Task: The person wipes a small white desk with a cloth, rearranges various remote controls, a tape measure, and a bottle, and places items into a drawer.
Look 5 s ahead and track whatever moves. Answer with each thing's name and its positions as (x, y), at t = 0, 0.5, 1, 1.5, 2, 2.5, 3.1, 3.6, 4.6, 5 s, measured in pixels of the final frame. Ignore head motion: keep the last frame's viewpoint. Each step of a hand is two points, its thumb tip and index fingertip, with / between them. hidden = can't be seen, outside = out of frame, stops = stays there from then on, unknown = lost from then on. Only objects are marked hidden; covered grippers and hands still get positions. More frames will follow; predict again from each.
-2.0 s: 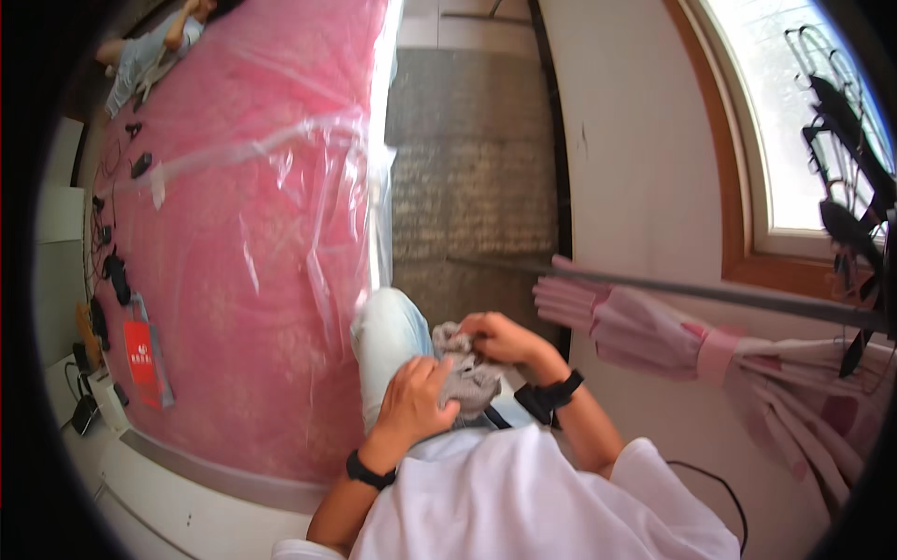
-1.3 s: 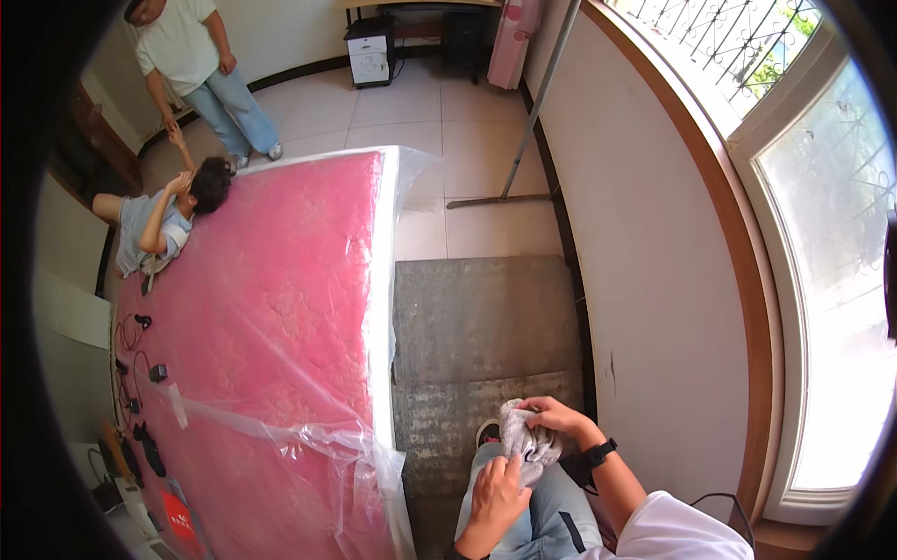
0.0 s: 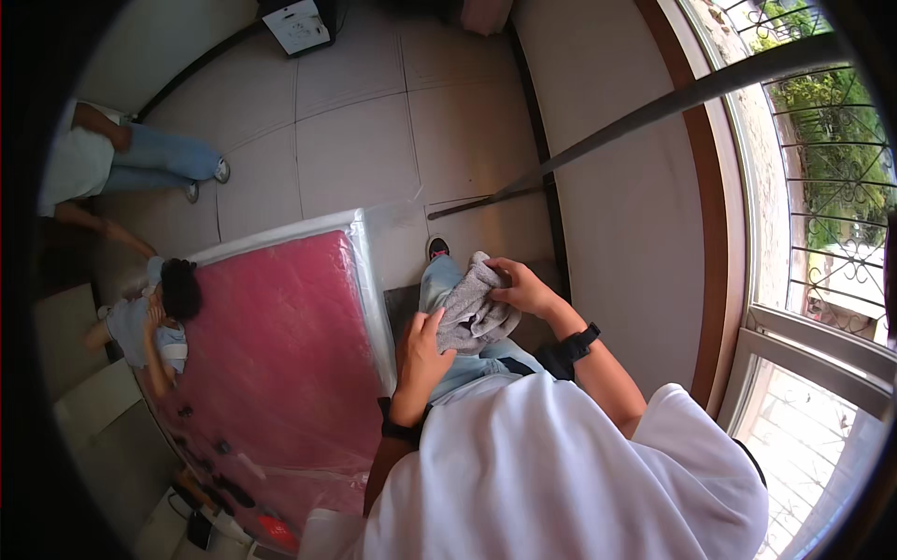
gray cloth: (474, 308) (440, 76) outside outside outside outside outside outside outside outside
left hand: (452, 348)/(441, 309) (410, 106)/(410, 73) outside outside outside outside outside outside outside outside
right hand: (491, 296)/(483, 264) (461, 77)/(455, 56) outside outside outside outside outside outside outside outside

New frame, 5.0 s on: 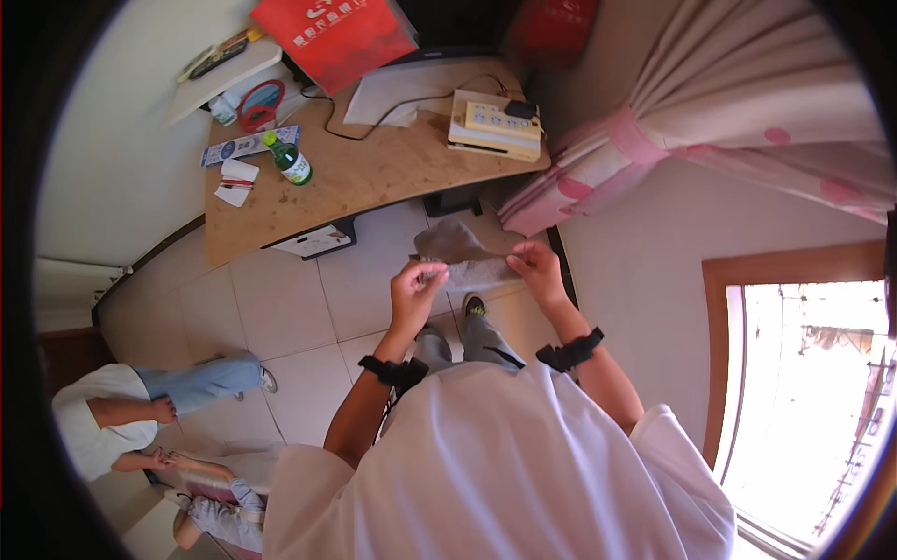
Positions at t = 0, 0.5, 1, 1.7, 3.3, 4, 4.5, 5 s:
gray cloth: (465, 259) (393, 299) (290, 288) (153, 225) (213, 220) (222, 233) (209, 217) (209, 217)
left hand: (446, 273)/(444, 267) (378, 314)/(368, 296) (273, 316)/(265, 310) (136, 241)/(131, 241) (191, 209)/(213, 184) (228, 211)/(236, 199) (184, 82)/(186, 73) (179, 99)/(182, 85)
right hand: (506, 261)/(513, 250) (425, 293)/(421, 282) (318, 288)/(306, 267) (167, 199)/(170, 194) (217, 245)/(239, 248) (240, 245)/(257, 232) (204, 73)/(212, 61) (195, 63)/(207, 46)

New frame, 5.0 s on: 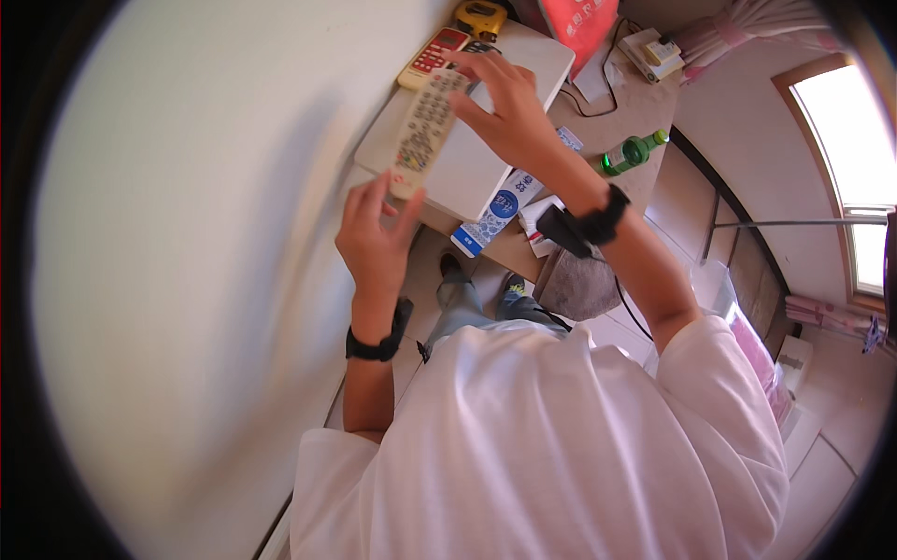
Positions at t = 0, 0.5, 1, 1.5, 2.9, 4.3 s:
white remote control: (428, 132) (544, 213) (522, 188) (526, 165) (524, 158) hidden
black remote control: (481, 52) (481, 52) (481, 52) (481, 52) (481, 52) (563, 191)
long blue and white box: (510, 197) (510, 197) (516, 180) (520, 162) stops
left hand: (417, 194)/(391, 172) (513, 241)/(506, 220) (505, 222)/(490, 188) (520, 203)/(503, 173) (521, 198)/(507, 168) (547, 248)/(522, 222)
right hand: (454, 98)/(451, 60) (570, 213)/(572, 198) (531, 182)/(546, 163) (527, 158)/(536, 138) (516, 164)/(531, 135) (574, 154)/(579, 131)

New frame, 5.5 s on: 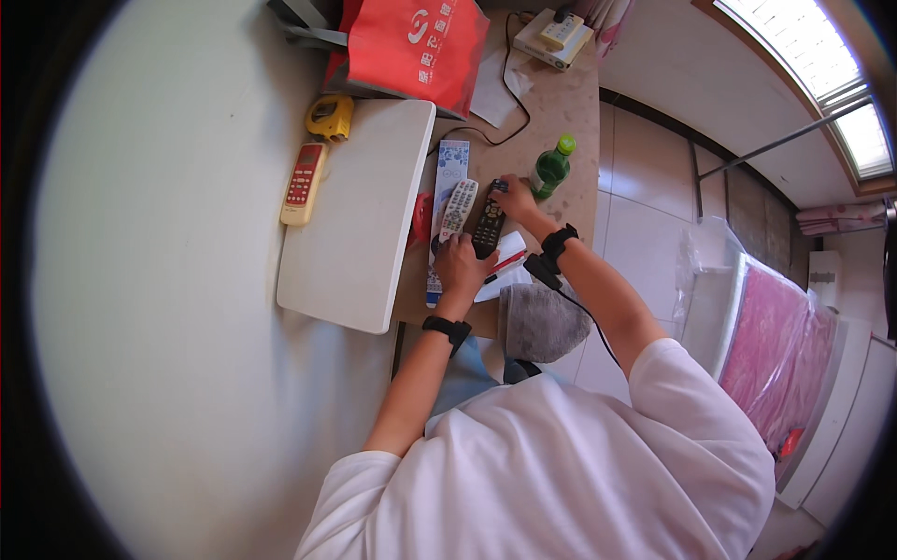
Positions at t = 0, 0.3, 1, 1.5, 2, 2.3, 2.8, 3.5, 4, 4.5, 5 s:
white remote control: (457, 210) (457, 210) (457, 210) (457, 210) (457, 210) (457, 210) (457, 210) (457, 210) (450, 178) (452, 160) (451, 162)
black remote control: (491, 218) (475, 197) (474, 190) (475, 181) stops
red and cream remote control: (303, 182) (303, 182) (303, 182) (297, 185) (307, 184) (318, 194) (460, 314) (450, 265) (441, 261) (449, 229) (443, 225)
left hand: (491, 253)/(466, 237) (481, 234)/(457, 221) (492, 266)/(472, 239) (327, 219)/(282, 208) (328, 216)/(290, 213) (334, 230)/(304, 226) (462, 351)/(438, 322) (463, 296)/(442, 281) (457, 294)/(429, 282) (464, 255)/(433, 235) (492, 282)/(460, 249)
right hand: (488, 194)/(498, 177) (475, 186)/(481, 163) (470, 203)/(469, 171) (429, 206)/(428, 180) (415, 213)/(411, 196) (345, 176)/(343, 162) (478, 266)/(482, 253) (459, 242)/(463, 241) (436, 229)/(431, 198) (456, 198)/(456, 172) (460, 220)/(454, 207)

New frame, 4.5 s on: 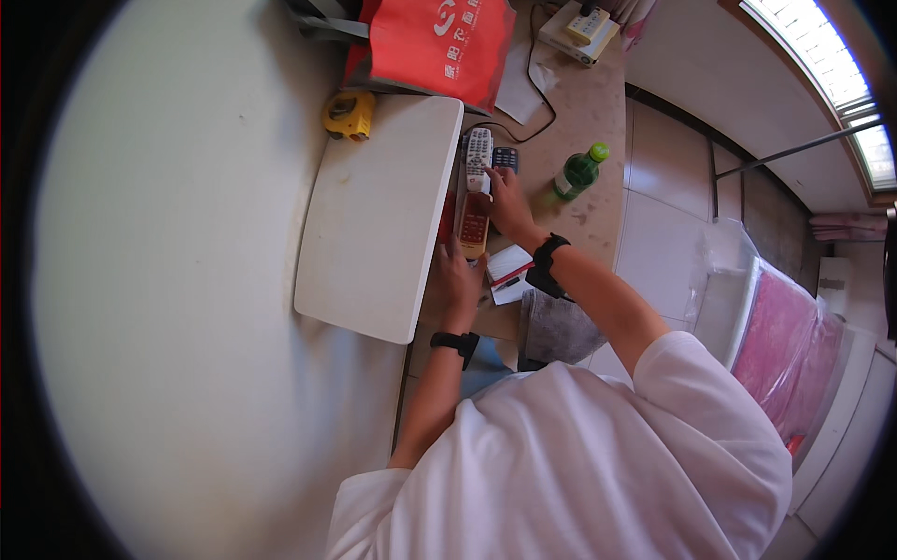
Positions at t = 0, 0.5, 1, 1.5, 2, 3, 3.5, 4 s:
yellow tape measure: (349, 115) (349, 115) (346, 113) (356, 135) (433, 266) (542, 208) stops
left hand: (488, 255)/(456, 234) (518, 287)/(487, 254) (363, 143)/(321, 127) (377, 158)/(338, 147) (463, 300)/(406, 270) (536, 226)/(517, 199) (546, 281)/(535, 252) (547, 337)/(536, 318)
right hand: (481, 197)/(482, 169) (485, 220)/(480, 207) (369, 136)/(362, 96) (381, 156)/(378, 128) (449, 282)/(459, 227) (538, 225)/(556, 194) (584, 279)/(581, 247) (598, 328)/(594, 304)

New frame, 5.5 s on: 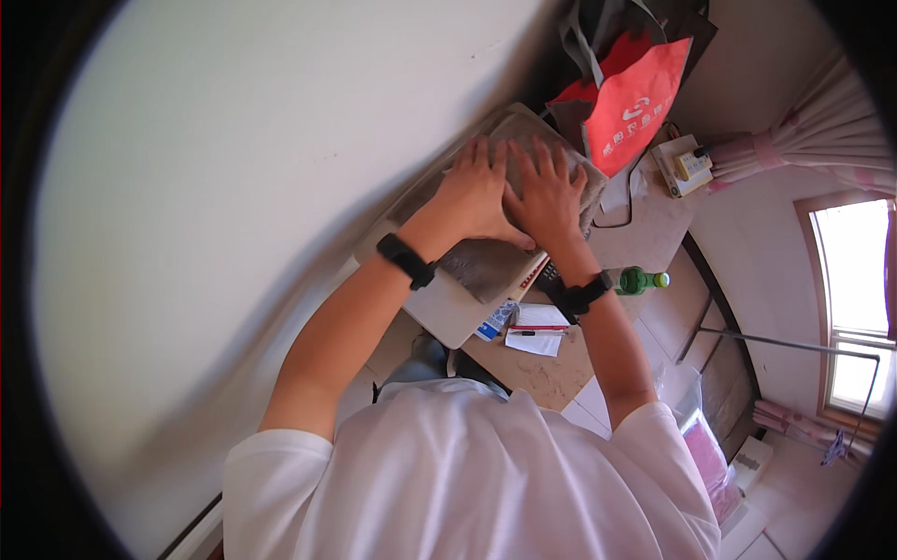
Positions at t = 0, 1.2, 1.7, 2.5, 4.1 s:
gray cloth: (507, 217) (445, 254) (521, 186) (460, 274) (444, 378)
left hand: (526, 236)/(500, 143) (449, 325)/(390, 243) (507, 225)/(489, 137) (434, 338)/(400, 280) (426, 386)/(416, 361)
right hand: (502, 185)/(515, 143) (408, 280)/(405, 232) (494, 169)/(504, 130) (419, 316)/(416, 271) (443, 405)/(442, 395)

